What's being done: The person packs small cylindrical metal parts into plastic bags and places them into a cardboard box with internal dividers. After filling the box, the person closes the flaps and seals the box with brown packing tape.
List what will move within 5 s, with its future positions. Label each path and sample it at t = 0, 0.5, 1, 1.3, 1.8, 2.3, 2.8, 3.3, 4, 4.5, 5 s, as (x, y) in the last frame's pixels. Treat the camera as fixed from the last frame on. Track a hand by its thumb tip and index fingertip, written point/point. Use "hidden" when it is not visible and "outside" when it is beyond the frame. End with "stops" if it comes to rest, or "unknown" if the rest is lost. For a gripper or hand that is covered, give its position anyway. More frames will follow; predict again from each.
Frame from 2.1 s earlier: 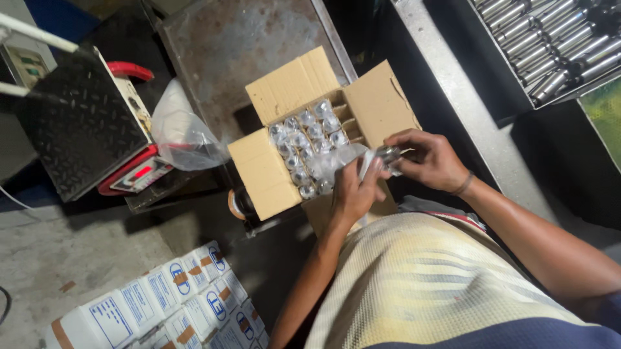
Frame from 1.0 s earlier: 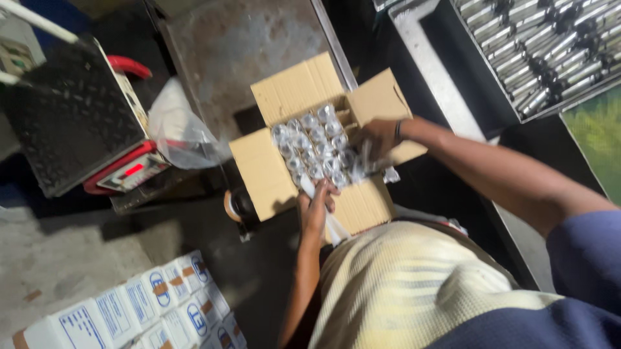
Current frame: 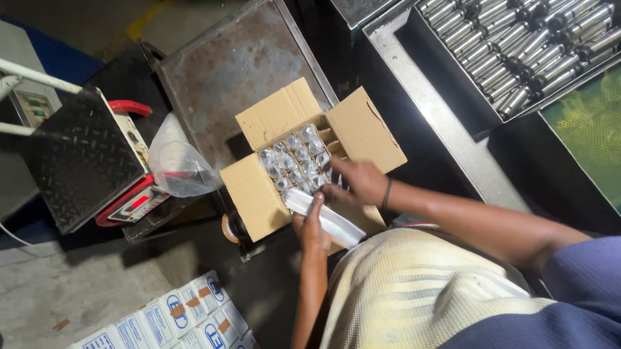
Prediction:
cylindrical metal part: hidden hidden hidden hidden hidden hidden (517, 99) (520, 97) (374, 155) (358, 198) (342, 160)
small clear plastic bag: (325, 217) (338, 183) (346, 195) (350, 179) (400, 195) (370, 172) (373, 177) (378, 173) (342, 171) (356, 200) (338, 161)
left hand: (321, 196)/(320, 188) (349, 170)/(346, 174) (348, 184)/(350, 176) (349, 172)/(352, 166) (377, 165)/(379, 180) (362, 172)/(355, 182) (363, 178)/(356, 187) (366, 172)/(360, 182) (366, 175)/(364, 184) (318, 189)/(329, 198) (314, 208)/(324, 215)
right hand: (331, 189)/(332, 169) (385, 163)/(386, 157) (396, 172)/(399, 144) (378, 178)/(382, 160) (396, 172)/(386, 144) (526, 91)/(548, 48) (526, 86)/(537, 83) (514, 80)/(544, 70) (395, 160)/(388, 152) (360, 190)/(349, 192) (355, 169)/(345, 150)

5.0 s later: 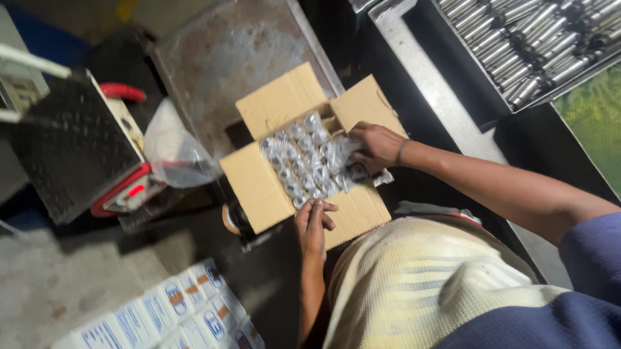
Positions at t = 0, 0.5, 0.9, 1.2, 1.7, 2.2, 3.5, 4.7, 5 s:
cylindrical metal part: (345, 151) (340, 154) (358, 151) (352, 152) hidden hidden hidden hidden hidden
small clear plastic bag: (342, 152) (338, 154) (359, 152) (352, 152) hidden hidden hidden hidden hidden
left hand: (317, 201)/(327, 207) (319, 215)/(330, 221) (328, 225)/(337, 231) (304, 220)/(310, 222) (190, 148)/(189, 149) (174, 126)/(173, 126) (178, 141)/(174, 138) (198, 149)/(193, 142) (199, 174)/(193, 172)
right hand: (359, 161)/(349, 141) (358, 165)/(351, 144) (361, 162)/(350, 151) (353, 153)/(339, 141) (355, 171)/(356, 158) (353, 175)/(354, 162) (346, 181)/(351, 169) (335, 175)/(339, 168) (335, 172)/(340, 161)

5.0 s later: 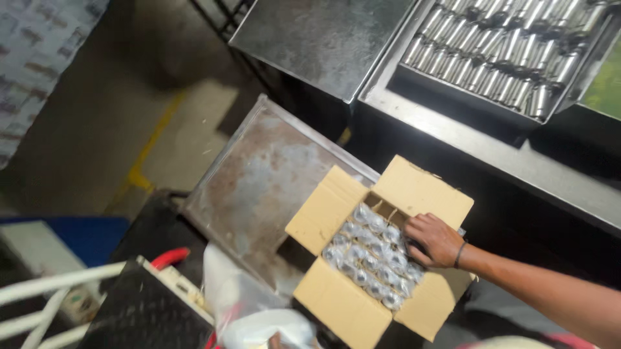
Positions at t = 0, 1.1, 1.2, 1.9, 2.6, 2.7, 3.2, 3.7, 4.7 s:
stack of small plastic bags: (267, 330) (507, 262) (509, 257) (501, 268) (416, 258) (417, 252) (456, 240) (451, 255) (449, 245)
left hand: (271, 309)/(265, 309) (484, 310)/(448, 255) (483, 319)/(451, 258) (458, 289)/(460, 270) (427, 245)/(410, 229) (425, 237)/(414, 228) (424, 271)/(419, 259) (428, 233)/(419, 218) (435, 233)/(431, 224)
right hand: (411, 250)/(410, 236) (538, 224)/(482, 211) (526, 208)/(484, 203) (518, 233)/(497, 241) (507, 268)/(483, 271) (512, 276)/(489, 279) (490, 216)/(476, 219) (468, 258)/(465, 244) (469, 232)/(463, 231)

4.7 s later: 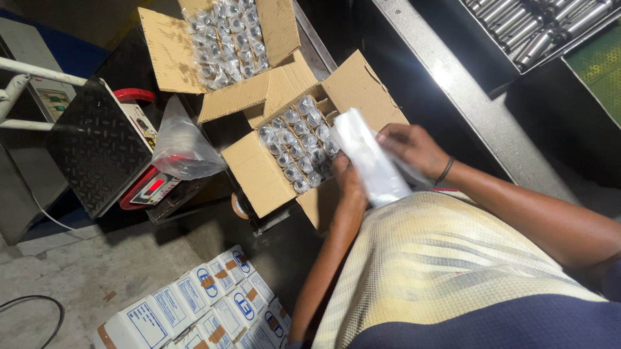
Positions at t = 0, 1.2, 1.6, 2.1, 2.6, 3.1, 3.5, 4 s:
stack of small plastic bags: (369, 160) (345, 165) (375, 137) (348, 141) (350, 137) (355, 151) (356, 160) (331, 202)
cylindrical metal part: hidden hidden hidden hidden (430, 101) (365, 150) (337, 155) (332, 126)
small clear plastic bag: (403, 167) (407, 143) (403, 163) (359, 117) (365, 121) (312, 163) (318, 166) (331, 128)
left hand: (361, 145)/(363, 137) (347, 125)/(353, 132) (398, 129)/(391, 128) (360, 129)/(353, 140) (361, 125)/(359, 136) (362, 147)/(364, 148) (359, 154)/(358, 152) (301, 169)/(308, 175)
right hand: (377, 145)/(377, 146) (404, 125)/(404, 135) (396, 145)/(384, 123) outside (464, 90)/(446, 106) (369, 159)/(362, 139) (360, 156)/(344, 141) (337, 127)/(328, 112)

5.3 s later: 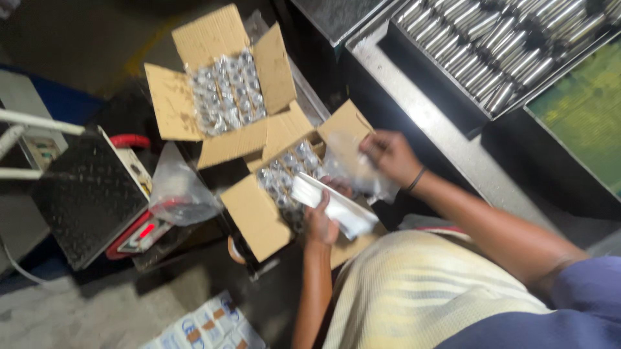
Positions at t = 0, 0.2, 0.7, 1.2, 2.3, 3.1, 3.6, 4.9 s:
stack of small plastic bags: (333, 206) (324, 193) (343, 175) (336, 189) (319, 228) (334, 208) (356, 197) (322, 183)
small clear plastic bag: (359, 167) (385, 172) (356, 163) (353, 185) (319, 157) (323, 154) stops
left hand: (327, 192)/(328, 184) (332, 178)/(335, 177) (356, 171)/(350, 172) (351, 179)/(344, 180) (315, 204)/(319, 204) (335, 180)/(342, 178) (352, 175)/(355, 170) (338, 175)/(333, 186)
right hand: (364, 145)/(363, 151) (385, 151)/(385, 160) (413, 144)/(411, 110) unknown

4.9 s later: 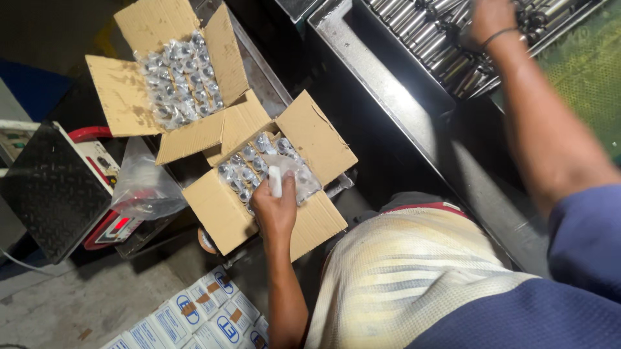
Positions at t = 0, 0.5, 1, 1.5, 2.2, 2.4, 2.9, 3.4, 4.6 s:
cardboard box with dividers: (269, 176) (269, 176) (269, 176) (269, 176) (269, 176) (269, 176) (276, 191) (278, 213) (286, 206)
stack of small plastic bags: (276, 181) (293, 178) (314, 181) (278, 228) (285, 241) (273, 252) (259, 251) (218, 244) (269, 238)
cylindrical metal part: hidden (390, 85) (216, 223) (192, 202) (195, 183) (126, 244) (126, 244) (126, 244) hidden
small clear plastic bag: (296, 176) (285, 163) (217, 206) (183, 203) (195, 183) (126, 244) (126, 244) (126, 244) hidden
left hand: (291, 173)/(288, 184) (299, 172)/(300, 172) (317, 178)/(319, 174) (261, 201)/(270, 211) (292, 242)/(287, 240) (286, 245)/(275, 234) (264, 240)/(271, 250) (253, 227)/(200, 229) (284, 216)/(268, 203)

